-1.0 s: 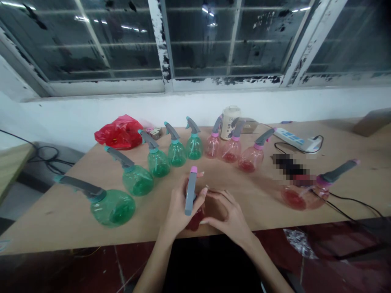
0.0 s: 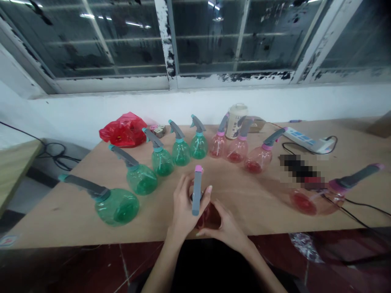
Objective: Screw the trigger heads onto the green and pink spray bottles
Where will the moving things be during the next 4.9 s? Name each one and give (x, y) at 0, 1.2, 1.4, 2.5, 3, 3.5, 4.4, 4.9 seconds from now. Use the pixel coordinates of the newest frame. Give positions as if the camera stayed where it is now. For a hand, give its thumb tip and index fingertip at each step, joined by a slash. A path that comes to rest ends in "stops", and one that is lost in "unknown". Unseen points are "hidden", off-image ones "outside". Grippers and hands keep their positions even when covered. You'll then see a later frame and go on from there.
pink spray bottle: (204, 208) (204, 208) (206, 204) (205, 205) (204, 205) (205, 204) (203, 204) (243, 188)
left hand: (208, 187)/(203, 174) (209, 184)/(207, 183) (210, 182)/(207, 172) (213, 183)/(210, 179) (213, 184)/(210, 173) (214, 184)/(210, 173) (216, 185)/(212, 178) (225, 201)/(209, 168)
right hand: (198, 234)/(201, 198) (198, 236)/(202, 195) (198, 234)/(206, 190) (196, 231)/(205, 190) (195, 231)/(204, 191) (196, 227)/(205, 191) (195, 227)/(203, 189) (234, 199)/(245, 180)

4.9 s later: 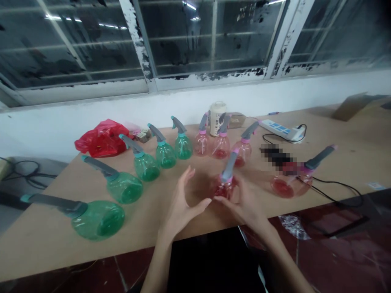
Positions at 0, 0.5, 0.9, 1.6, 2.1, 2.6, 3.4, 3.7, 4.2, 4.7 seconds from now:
pink spray bottle: (227, 184) (261, 165) (263, 160) stops
pink spray bottle: (294, 179) (294, 179) (294, 179) (294, 179) (293, 182) (200, 196) (180, 207) (182, 204) (184, 200) (184, 199)
left hand: (207, 199)/(190, 169) (216, 217)/(207, 192) (214, 214)/(205, 192) (212, 212)/(205, 194) (210, 211)/(204, 196) (207, 205)/(192, 178) (190, 185)/(186, 185) (190, 183)/(186, 176) (189, 183)/(185, 171) (189, 182)/(186, 172)
right hand: (218, 196)/(228, 176) (251, 168)/(267, 156) (256, 163)/(277, 152) (302, 186)/(335, 181) (281, 183)/(302, 177) (195, 211)/(204, 189) (194, 222)/(204, 187) (201, 210)/(208, 186) (203, 206)/(209, 189) (205, 202)/(205, 189)

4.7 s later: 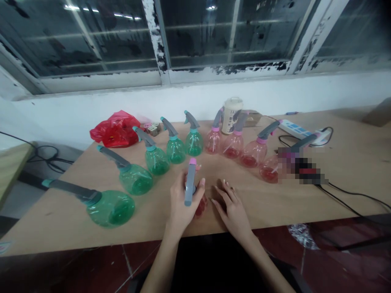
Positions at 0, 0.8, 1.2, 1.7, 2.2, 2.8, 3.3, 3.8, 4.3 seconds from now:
left hand: (201, 180)/(198, 169) (205, 181)/(201, 167) (205, 181)/(202, 168) (205, 181)/(203, 170) (206, 180)/(203, 173) (205, 180)/(202, 168) (205, 180)/(205, 172) (209, 180)/(204, 168) (209, 180)/(204, 168)
right hand: (214, 201)/(214, 188) (213, 202)/(214, 190) (214, 202)/(214, 190) (213, 202)/(214, 190) (213, 202)/(213, 190) (213, 202)/(213, 190) (213, 203)/(213, 190) (213, 213)/(216, 191) (196, 219)/(205, 188)

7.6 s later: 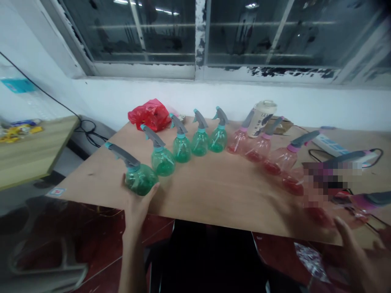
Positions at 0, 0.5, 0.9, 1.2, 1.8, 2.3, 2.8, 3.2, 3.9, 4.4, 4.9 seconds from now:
green spray bottle: (139, 176) (184, 192) (242, 195) (249, 191) (249, 189) (254, 184) (251, 182) (250, 181) (251, 181) (248, 182) (245, 183)
left hand: (158, 183)/(124, 173) (198, 204)/(173, 185) unknown

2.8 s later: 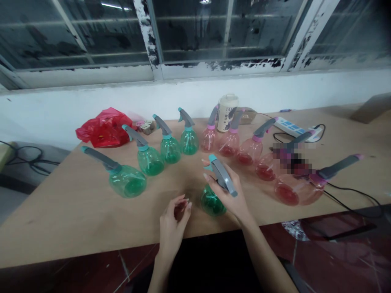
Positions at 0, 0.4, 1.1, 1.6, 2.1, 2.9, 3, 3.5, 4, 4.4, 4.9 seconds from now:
green spray bottle: (216, 195) (215, 194) (215, 194) (213, 195) (213, 197) (213, 198) (213, 197) (211, 197) (213, 196) (214, 193) (219, 185)
left hand: (188, 205)/(185, 198) (191, 206)/(188, 200) (190, 205)/(188, 200) (187, 205)/(186, 200) (174, 203)/(169, 192) stops
right hand: (207, 177)/(205, 166) (207, 177)/(204, 164) (201, 176)/(205, 177) (202, 180)/(202, 169) (202, 181)/(202, 168) (201, 177)/(206, 181) (201, 180)/(201, 177) (202, 183)/(198, 169) (204, 179)/(203, 169) (210, 165)/(214, 167) (204, 170)/(203, 162)

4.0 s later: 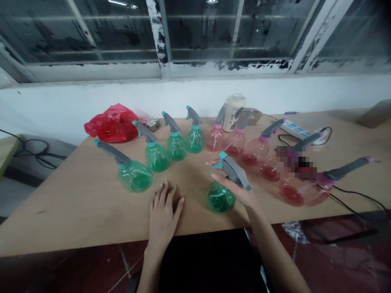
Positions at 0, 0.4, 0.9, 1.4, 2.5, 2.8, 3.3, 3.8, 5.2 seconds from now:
green spray bottle: (222, 192) (223, 190) (228, 182) (225, 191) (179, 215) (138, 233) (104, 214) (103, 215) (106, 207)
green spray bottle: (133, 173) (133, 173) (133, 173) (133, 173) (133, 173) (133, 173) (133, 173) (134, 177) (227, 180)
left hand: (181, 199)/(176, 187) (180, 199)/(176, 187) (180, 199)/(175, 187) (180, 199)/(176, 187) (194, 227)/(167, 195) (164, 230)/(138, 209) (127, 215)/(89, 205) (127, 218)/(83, 211) (235, 205)/(218, 170)
right hand: (213, 176)/(211, 166) (219, 163)/(223, 165) (213, 167)/(211, 159) (233, 149)/(219, 152) (149, 202)/(156, 177) (114, 266)/(109, 197) (134, 178)/(140, 171) (117, 181)/(134, 162) (224, 156)/(222, 153)

